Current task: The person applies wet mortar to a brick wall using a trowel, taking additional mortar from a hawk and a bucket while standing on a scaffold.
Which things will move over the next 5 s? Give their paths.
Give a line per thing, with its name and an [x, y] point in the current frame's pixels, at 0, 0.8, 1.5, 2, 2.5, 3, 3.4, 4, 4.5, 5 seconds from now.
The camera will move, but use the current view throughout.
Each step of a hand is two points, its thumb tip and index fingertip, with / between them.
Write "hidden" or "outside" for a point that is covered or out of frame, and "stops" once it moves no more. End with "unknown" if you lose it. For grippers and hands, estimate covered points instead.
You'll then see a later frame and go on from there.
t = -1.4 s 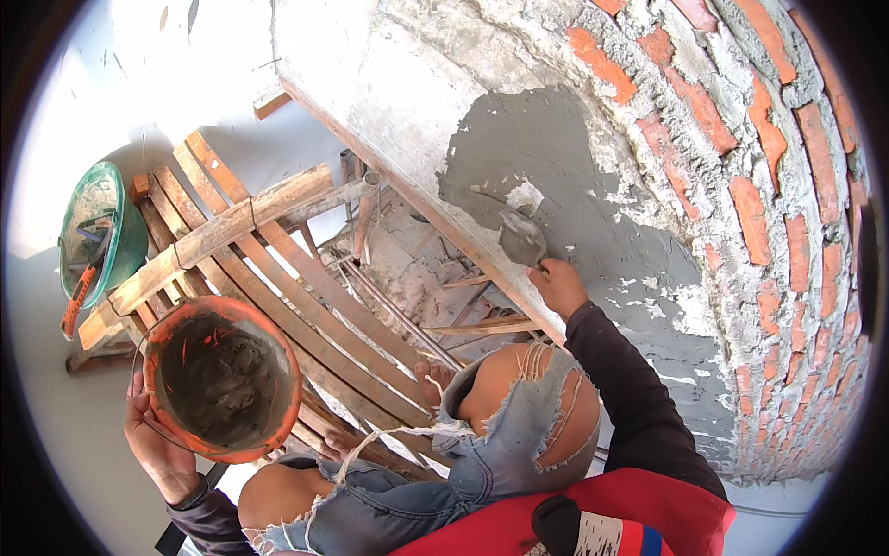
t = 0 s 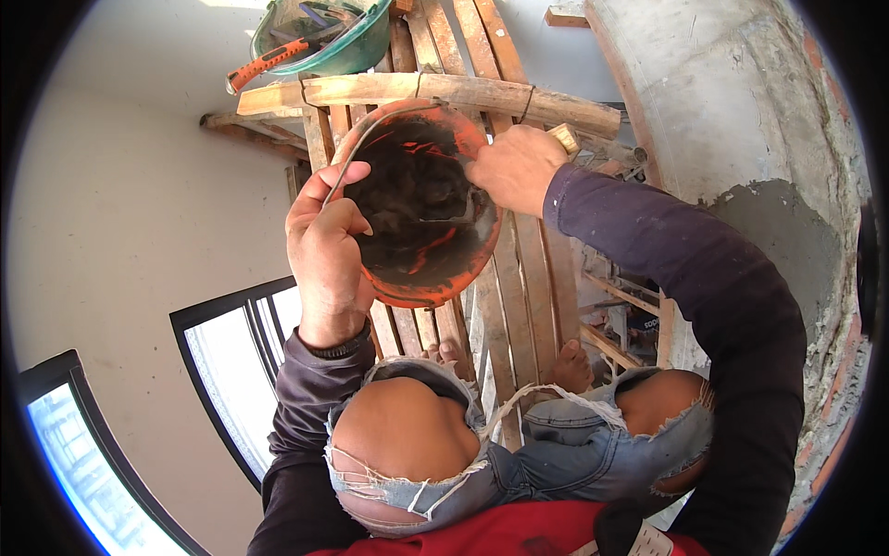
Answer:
orange mortar bucket: [414, 203] [420, 197] [411, 199] [412, 198] [421, 195] [424, 195] [415, 193] [439, 196] [436, 194] [413, 189]
wooden-handled trowel: [451, 218] [469, 228] [540, 218] [691, 217] [799, 197] [747, 214] [731, 270] [770, 149] [746, 75] [773, 214]
left hand: [354, 219]/[358, 164] [331, 205]/[352, 167] [298, 204]/[313, 169] [299, 198]/[312, 163] [314, 183]/[330, 154] [317, 180]/[336, 149] [306, 181]/[325, 143] [339, 170]/[359, 141] [337, 171]/[355, 140] [319, 172]/[327, 147]
right hand: [501, 176]/[504, 175] [529, 252]/[528, 245] [567, 256]/[575, 246] [672, 246]/[669, 260] [783, 228]/[774, 242] [740, 248]/[728, 262] [710, 305]/[697, 322] [743, 175]/[738, 188] [723, 105]/[714, 124] [742, 245]/[727, 256]

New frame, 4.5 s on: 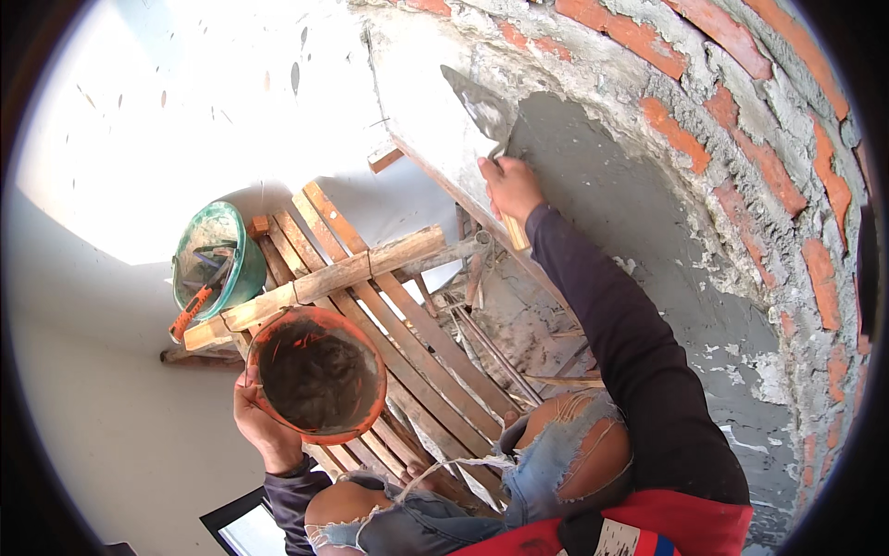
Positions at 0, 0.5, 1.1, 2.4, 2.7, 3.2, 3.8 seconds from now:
orange mortar bucket: [317, 375] [300, 380] [302, 384] [293, 383] [294, 380] [294, 378] [298, 372]
wooden-handled trowel: [488, 117] [580, 202] [344, 346] [400, 322] [475, 232] [481, 148] [506, 184]
left hand: [253, 387]/[254, 364] [243, 391]/[241, 374] [277, 391]/[271, 364] [232, 408]/[236, 385] [231, 405]/[235, 381] [227, 398]/[230, 379] [229, 387]/[236, 374]
right hand: [483, 162]/[492, 180] [569, 252]/[566, 269] [373, 297]/[373, 293] [427, 353]/[426, 344] [484, 277]/[496, 280] [485, 181]/[491, 193] [501, 221]/[509, 236]

